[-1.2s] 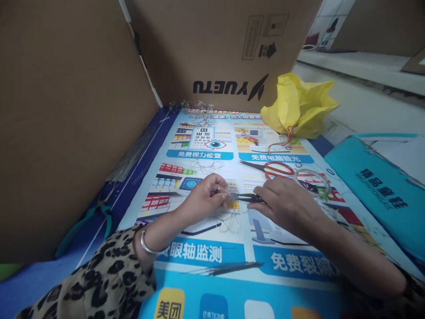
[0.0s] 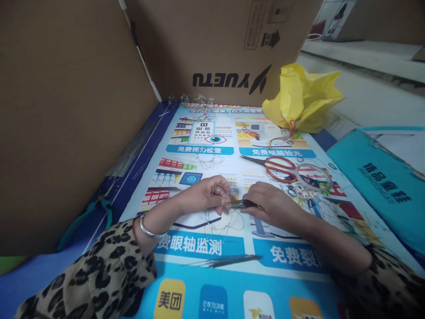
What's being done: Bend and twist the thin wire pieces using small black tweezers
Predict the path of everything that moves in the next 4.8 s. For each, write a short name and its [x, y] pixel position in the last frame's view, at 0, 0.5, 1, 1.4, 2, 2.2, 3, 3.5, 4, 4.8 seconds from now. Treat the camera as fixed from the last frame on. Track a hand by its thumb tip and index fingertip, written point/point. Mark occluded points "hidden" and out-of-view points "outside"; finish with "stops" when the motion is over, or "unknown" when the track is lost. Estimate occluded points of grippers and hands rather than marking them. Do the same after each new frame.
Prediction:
small black tweezers: [242, 204] [240, 207] [240, 206] [240, 197] [244, 194] [242, 193] [242, 195] [243, 196] [243, 196] [244, 193]
thin looped wire piece: [225, 214] [224, 218] [223, 217] [224, 206] [229, 200] [228, 201] [229, 203] [230, 205] [230, 204] [231, 200]
left hand: [232, 203]/[229, 194] [233, 208]/[230, 199] [230, 205]/[227, 198] [229, 195]/[225, 190] [226, 187]/[222, 183] [226, 188]/[223, 185] [231, 190]/[224, 186] [229, 191]/[225, 186] [229, 191]/[224, 187] [230, 187]/[224, 184]
right hand: [243, 210]/[246, 205] [243, 211]/[248, 205] [242, 208]/[250, 207] [243, 200]/[251, 198] [252, 194]/[253, 191] [254, 195]/[253, 192] [256, 198]/[254, 194] [254, 198]/[255, 200] [254, 198]/[255, 199] [261, 196]/[261, 198]

